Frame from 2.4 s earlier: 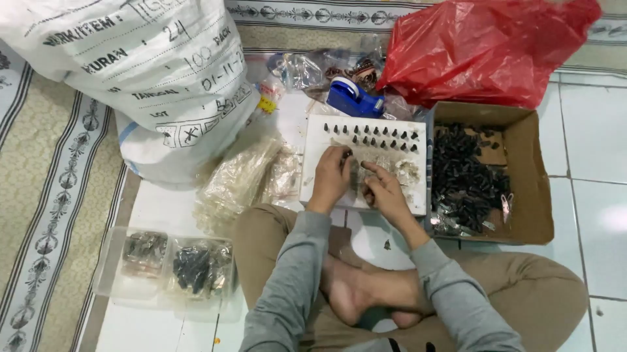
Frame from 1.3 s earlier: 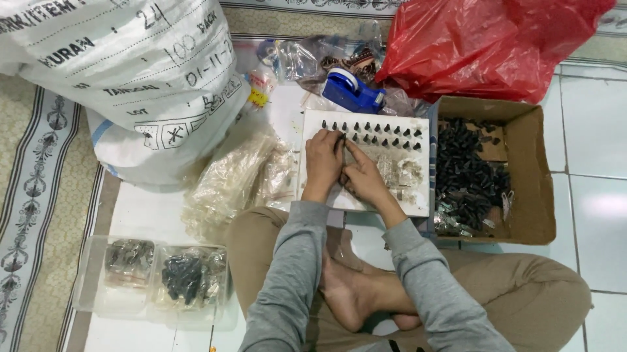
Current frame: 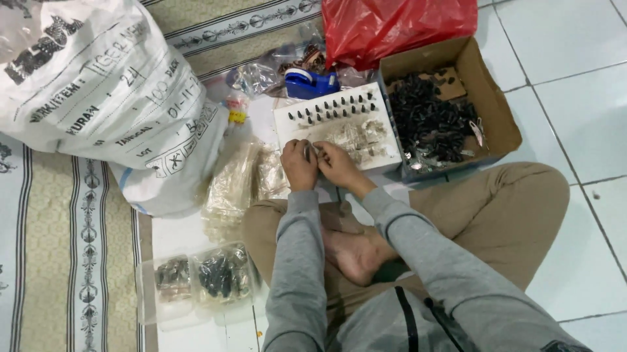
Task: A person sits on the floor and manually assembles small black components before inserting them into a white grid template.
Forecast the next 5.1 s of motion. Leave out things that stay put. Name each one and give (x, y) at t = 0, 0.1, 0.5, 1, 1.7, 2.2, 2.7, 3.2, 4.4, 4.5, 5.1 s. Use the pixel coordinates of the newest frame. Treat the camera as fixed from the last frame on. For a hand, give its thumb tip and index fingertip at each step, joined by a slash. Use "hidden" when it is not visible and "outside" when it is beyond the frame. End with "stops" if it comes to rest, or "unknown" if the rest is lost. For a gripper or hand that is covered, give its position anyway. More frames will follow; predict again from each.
left hand: (310, 149)/(308, 143) (313, 153)/(310, 147) (319, 163)/(317, 156) (426, 144)/(430, 139) (426, 143)/(429, 141) (427, 132)/(426, 126) (431, 130)/(434, 121) (423, 136)/(427, 140) (353, 143)/(353, 137) stops
right hand: (319, 157)/(313, 144) (323, 162)/(315, 149) (352, 171)/(343, 165) (444, 133)/(445, 127) (445, 135)/(444, 141) (436, 126)/(437, 130) (436, 129)/(436, 128) (442, 139)/(440, 142) (367, 137)/(366, 130) (364, 138)/(364, 130) (361, 139)/(362, 135)

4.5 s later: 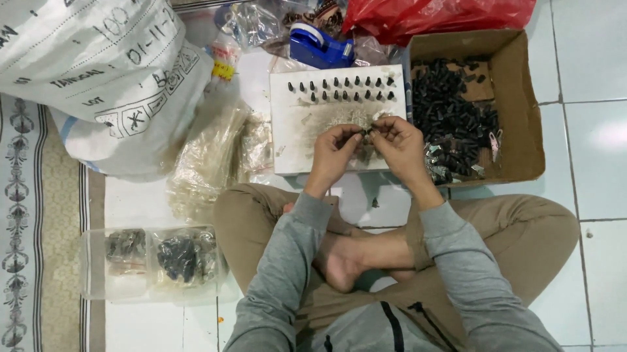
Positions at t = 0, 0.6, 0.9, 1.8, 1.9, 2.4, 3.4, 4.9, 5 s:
small black cone-shaped component: (363, 132) (364, 134) (366, 139) (365, 133) (364, 133) (361, 132) (299, 103) (305, 99) (305, 99)
left hand: (359, 135)/(361, 128) (358, 134)/(360, 128) (361, 139)/(363, 132) (359, 135)/(361, 129) (358, 135)/(361, 129) (354, 139)/(358, 131) (294, 108)/(293, 100) (313, 146)/(309, 134) (319, 154)/(315, 140)
right hand: (373, 133)/(374, 123) (370, 134)/(371, 129) (368, 140)/(365, 136) (366, 135)/(366, 130) (364, 137)/(365, 131) (365, 134)/(365, 132) (306, 137)/(302, 104) (339, 171)/(328, 141) (355, 183)/(343, 152)

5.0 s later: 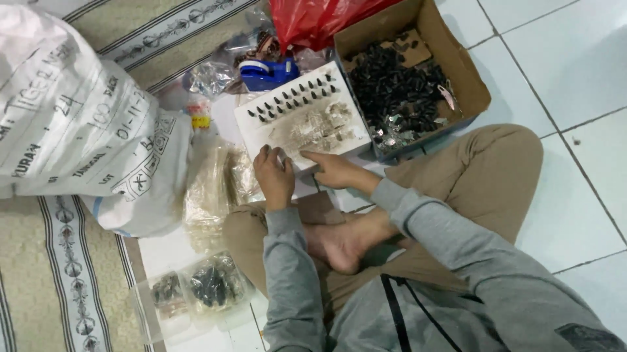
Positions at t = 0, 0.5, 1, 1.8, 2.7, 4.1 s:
small black cone-shaped component: hidden hidden hidden hidden (365, 104) (310, 129)
left hand: (287, 161)/(279, 150) (384, 130)/(389, 120) (399, 122)/(401, 125) (406, 113)/(404, 107) (363, 109)/(367, 104) (304, 132)/(304, 124)
right hand: (318, 173)/(301, 151) (425, 111)/(426, 107) (425, 109)/(427, 115) (416, 104)/(417, 109) (387, 85)/(386, 87) (318, 125)/(315, 128)

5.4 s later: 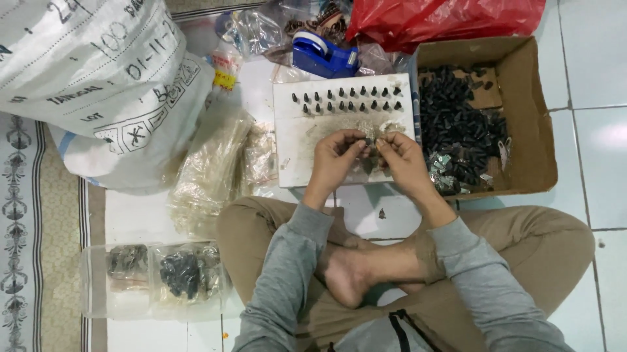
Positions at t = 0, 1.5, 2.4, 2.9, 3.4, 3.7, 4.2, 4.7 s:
small black cone-shaped component: (370, 143) (288, 117) (287, 117) (299, 118) stops
left hand: (363, 143)/(365, 134) (287, 124)/(286, 115) (283, 126)/(284, 115) (290, 141)/(290, 132) (298, 154)/(298, 144) (302, 163)/(303, 155) (448, 159)/(451, 148) (450, 128)/(448, 130)
right hand: (380, 140)/(376, 144) (298, 149)/(293, 118) (299, 152)/(294, 121) (319, 165)/(314, 139) (356, 190)/(348, 161) (402, 191)/(391, 171) (456, 159)/(452, 154) (462, 162)/(458, 163)

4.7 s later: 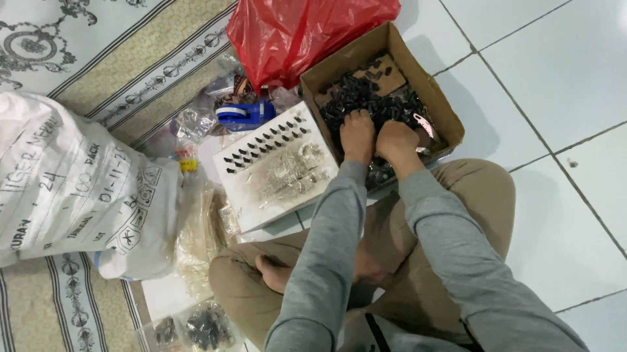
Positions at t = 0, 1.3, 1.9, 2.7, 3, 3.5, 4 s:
small black cone-shaped component: hidden hidden hidden hidden hidden (294, 171) (308, 162)
left hand: (362, 119)/(363, 120) (365, 131)/(366, 129) (366, 136)/(366, 129) (374, 138)/(372, 134) (359, 135)/(359, 132) (295, 176)/(294, 169) (304, 168)/(306, 162)
right hand: (388, 141)/(389, 143) (376, 134)/(372, 127) (371, 127)/(372, 125) (375, 132)/(383, 132) (372, 120)/(374, 120) (312, 161)/(309, 160) (312, 156)/(310, 158)

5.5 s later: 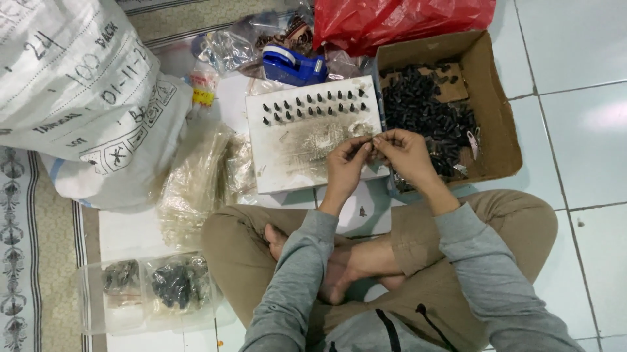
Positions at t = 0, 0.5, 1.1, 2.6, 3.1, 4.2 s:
small black cone-shaped component: (372, 140) (369, 127) (367, 122) stops
left hand: (368, 143)/(368, 136) (369, 131)/(370, 123) (367, 125)/(366, 121) (387, 150)/(391, 140) (405, 136)/(408, 136) (418, 141)/(422, 143)
right hand: (377, 140)/(375, 141) (377, 127)/(377, 125) (375, 139)/(373, 121) (427, 122)/(429, 112) (426, 142)/(424, 148) (430, 132)/(427, 139)

